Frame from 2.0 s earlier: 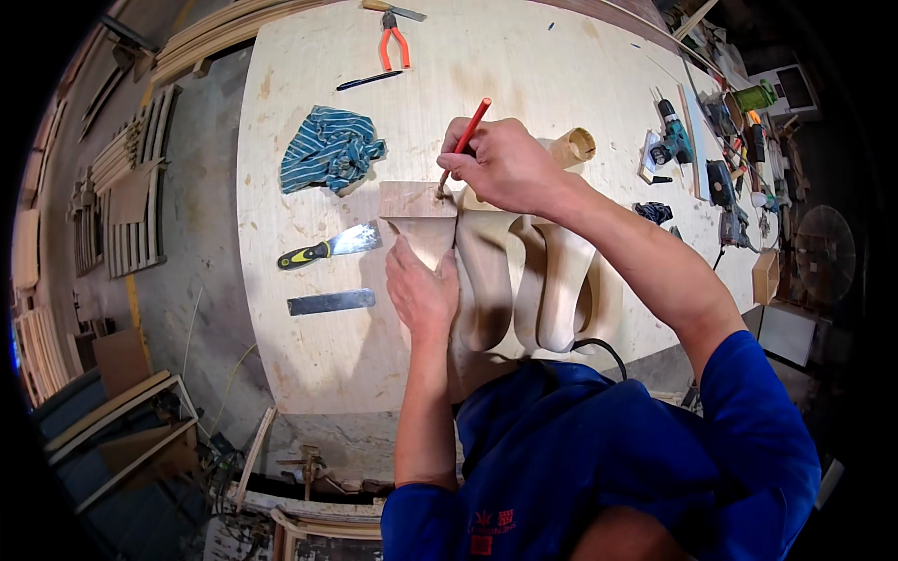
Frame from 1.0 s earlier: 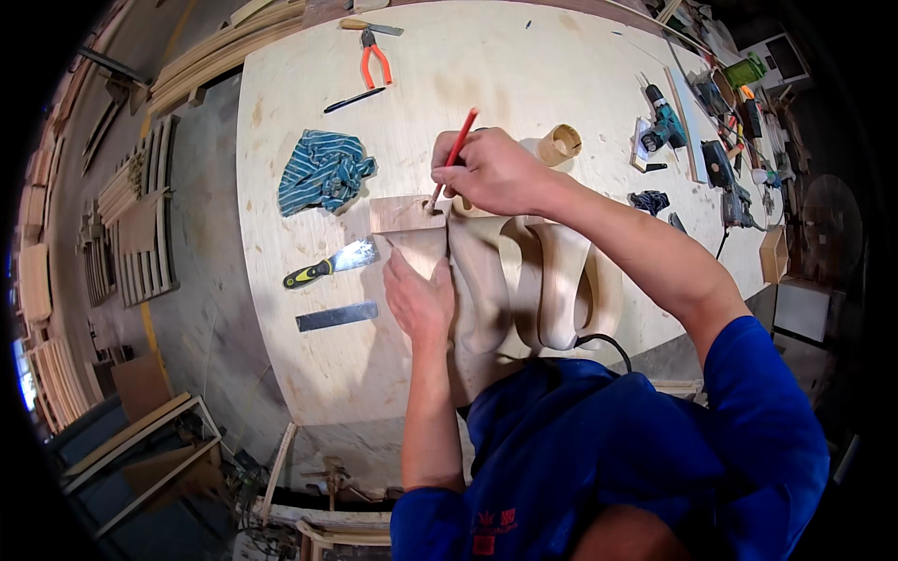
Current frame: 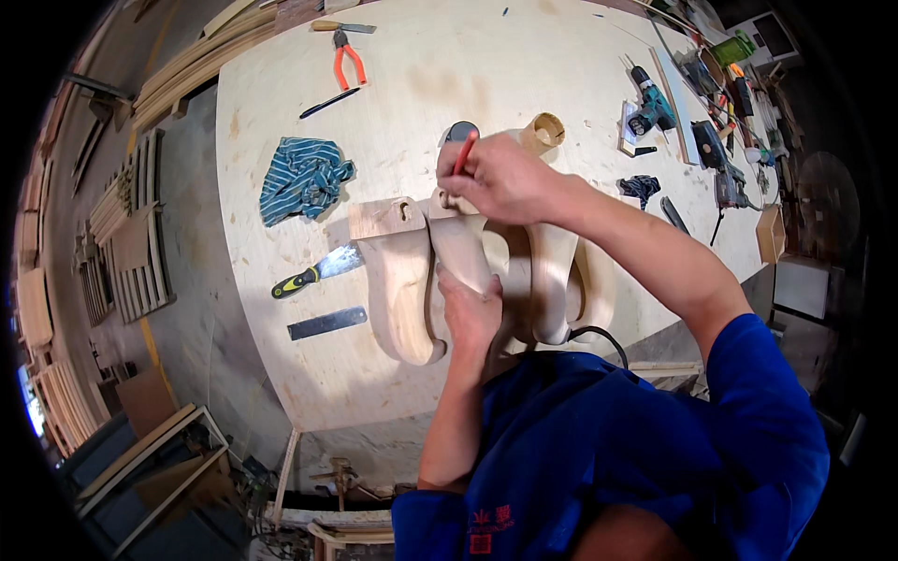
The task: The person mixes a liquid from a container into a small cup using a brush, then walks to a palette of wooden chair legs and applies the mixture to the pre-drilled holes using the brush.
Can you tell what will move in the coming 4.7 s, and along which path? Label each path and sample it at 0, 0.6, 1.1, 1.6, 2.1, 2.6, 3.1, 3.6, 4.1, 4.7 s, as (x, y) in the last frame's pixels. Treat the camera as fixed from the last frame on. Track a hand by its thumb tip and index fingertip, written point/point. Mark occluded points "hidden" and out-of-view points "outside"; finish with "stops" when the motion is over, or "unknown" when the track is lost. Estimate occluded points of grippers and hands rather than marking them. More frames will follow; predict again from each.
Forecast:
red-handled brush: (460, 163) (499, 165) (564, 139) (585, 122) (596, 131) (635, 167) (618, 188) (616, 199) (639, 161) (584, 125)
left hand: (496, 280)/(438, 263) (495, 278)/(439, 264) (492, 280)/(439, 261) (561, 297)/(523, 262) stops
right hand: (454, 188)/(457, 184) (488, 174)/(483, 177) (546, 141)/(544, 144) (576, 123)/(573, 130) (594, 122)/(591, 124) (645, 152)/(639, 156) (608, 193)/(603, 192) (606, 202)/(602, 198) (619, 165)/(617, 167) (574, 122)/(571, 122)

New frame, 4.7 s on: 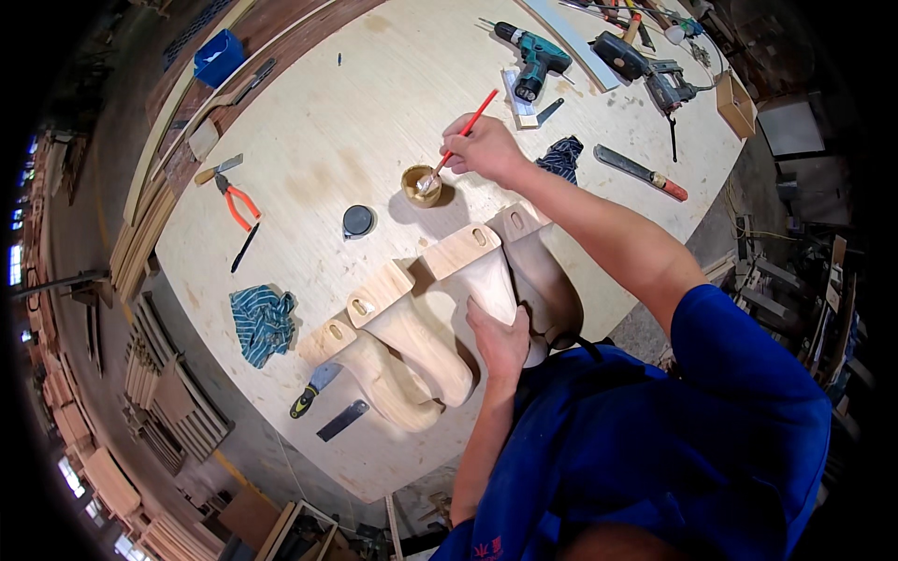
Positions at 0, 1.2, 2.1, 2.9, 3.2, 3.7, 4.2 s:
red-handled brush: (460, 137) (572, 169) (551, 203) (543, 203) (565, 200) (500, 227) (501, 232)
left hand: (521, 308)/(469, 295) (523, 309)/(478, 288) (569, 326)/(556, 282) (570, 325)/(556, 283) (571, 324)/(554, 283) stops
right hand: (447, 142)/(446, 142) (560, 169)/(556, 170) (541, 216)/(532, 217) (522, 210)/(537, 208) (540, 210)/(548, 208) (491, 240)/(492, 235) (508, 247)/(490, 254)

